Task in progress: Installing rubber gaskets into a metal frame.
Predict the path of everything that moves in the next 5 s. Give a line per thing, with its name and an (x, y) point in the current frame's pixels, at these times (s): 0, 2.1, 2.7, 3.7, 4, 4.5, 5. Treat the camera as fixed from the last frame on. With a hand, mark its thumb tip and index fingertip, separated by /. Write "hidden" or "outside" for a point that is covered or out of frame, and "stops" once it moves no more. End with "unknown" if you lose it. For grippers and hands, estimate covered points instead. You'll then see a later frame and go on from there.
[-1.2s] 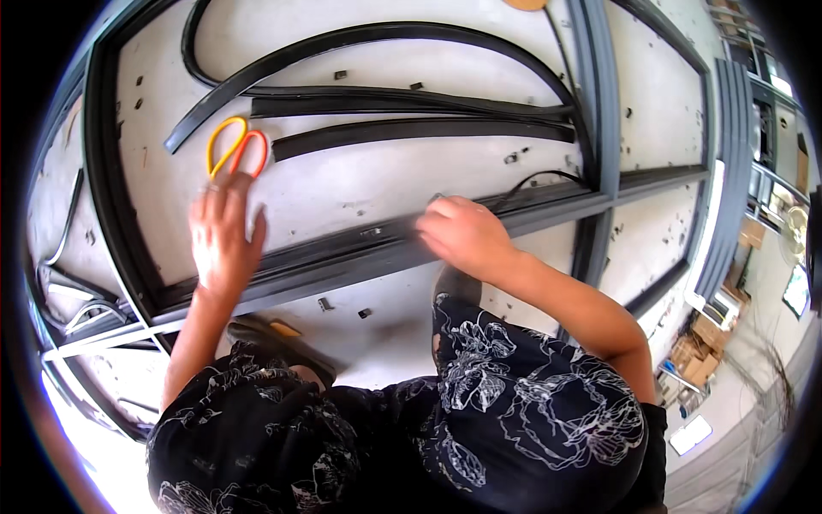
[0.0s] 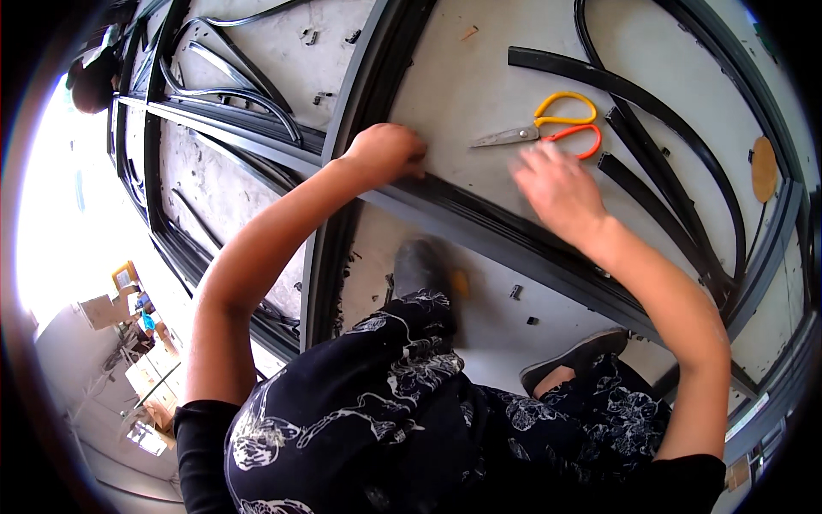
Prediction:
thin black rubber gasket: (514, 225) (499, 218) (486, 210) (523, 227) (540, 235) (497, 222) (603, 272)
left hand: (415, 174)/(410, 162) (334, 121)/(334, 110) (335, 116)/(333, 102) (329, 121)/(328, 107) (331, 123)/(329, 109) (327, 123)/(326, 107) (431, 142)/(435, 126)
right hand: (526, 180)/(518, 168) (463, 193)/(478, 189) (443, 185)/(456, 185) (510, 219)/(523, 217) (528, 231)/(539, 231) (456, 186)/(454, 191) (587, 171)/(594, 171)

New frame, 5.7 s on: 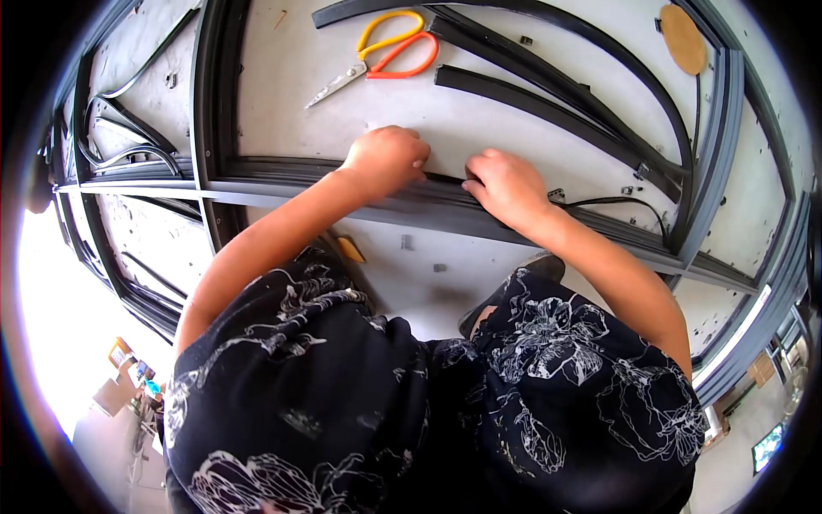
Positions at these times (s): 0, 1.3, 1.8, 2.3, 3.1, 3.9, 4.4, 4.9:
thin black rubber gasket: (452, 180) (508, 193) (570, 202) (564, 181) (577, 209) (541, 201) (531, 201) (524, 198)
left hand: (418, 176)/(412, 166) (379, 173)/(364, 154) (352, 130)/(347, 110) (472, 212)/(481, 209) (488, 148)/(493, 128) (500, 199)/(487, 182) (504, 201)/(496, 184) (464, 190)/(452, 174)
right hand: (468, 186)/(477, 181) (414, 180)/(436, 169) (578, 219)/(587, 203) (578, 184)/(590, 178) (566, 212)/(577, 211) (538, 206)/(553, 197) (526, 202)/(540, 196) (482, 190)/(497, 182)

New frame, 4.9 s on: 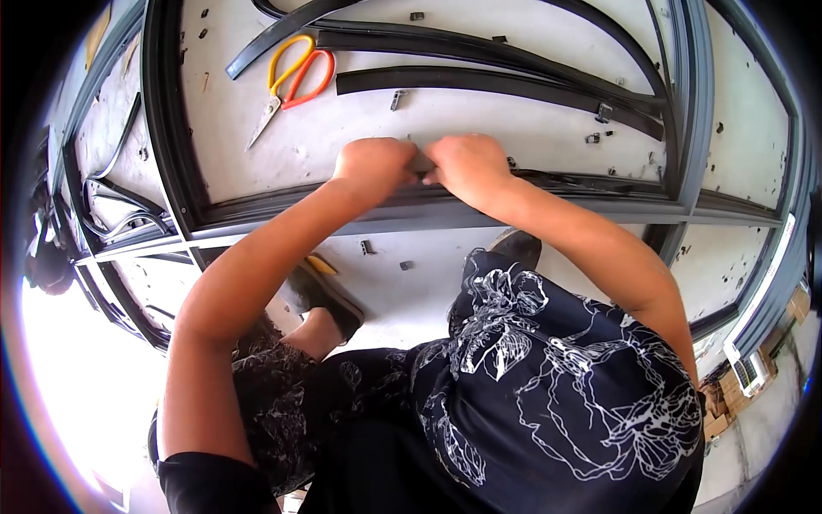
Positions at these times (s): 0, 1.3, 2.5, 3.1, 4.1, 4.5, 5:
thin black rubber gasket: (462, 177) (546, 177) (612, 182) (618, 182) (615, 134) (622, 182) (629, 184)
long arched wide black rubber strip: (565, 4) (565, 4) (565, 4) outside outside stops
left hand: (411, 183)/(396, 171) (453, 173)/(442, 166) (559, 186)/(565, 176) (555, 183)/(564, 175) (570, 169)/(571, 158) (573, 187)/(579, 182) (575, 186)/(581, 184)
right hand: (426, 179)/(441, 167) (504, 177)/(526, 167) (642, 184)/(648, 189) (663, 157)/(663, 156) (654, 172)/(661, 169) (657, 160)/(661, 160) (668, 146)/(662, 140)

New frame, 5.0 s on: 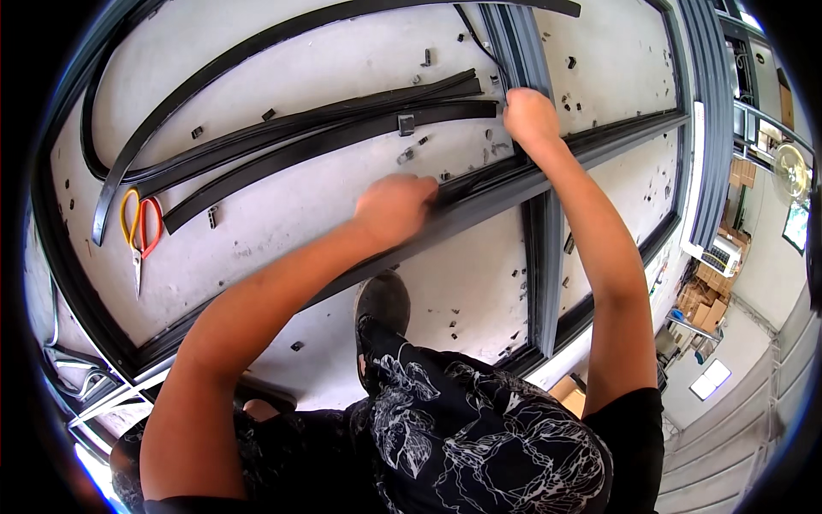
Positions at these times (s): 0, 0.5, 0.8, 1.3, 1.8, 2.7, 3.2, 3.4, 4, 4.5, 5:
thin black rubber gasket: (482, 173) (457, 185) (429, 190) (444, 184) (431, 189) (428, 190) (457, 182) (455, 178) (466, 173) (452, 180) (455, 180)
left hand: (417, 207)/(424, 201) (403, 207)/(397, 198) (398, 207)/(391, 201) (383, 212)/(370, 208) (346, 234)/(331, 227) (323, 243)/(308, 234) (329, 244)/(316, 233) (319, 241)/(306, 229) (318, 241)/(305, 233) stops
right hand: (517, 111)/(510, 108) (459, 177)/(462, 163) (428, 202)/(432, 187) (411, 200)/(427, 184) (450, 188)/(459, 176) (440, 187)/(455, 173) (487, 180)/(501, 167) (478, 172)/(494, 158) (501, 161)/(512, 150) (459, 172)/(491, 171) (470, 171)/(496, 172)

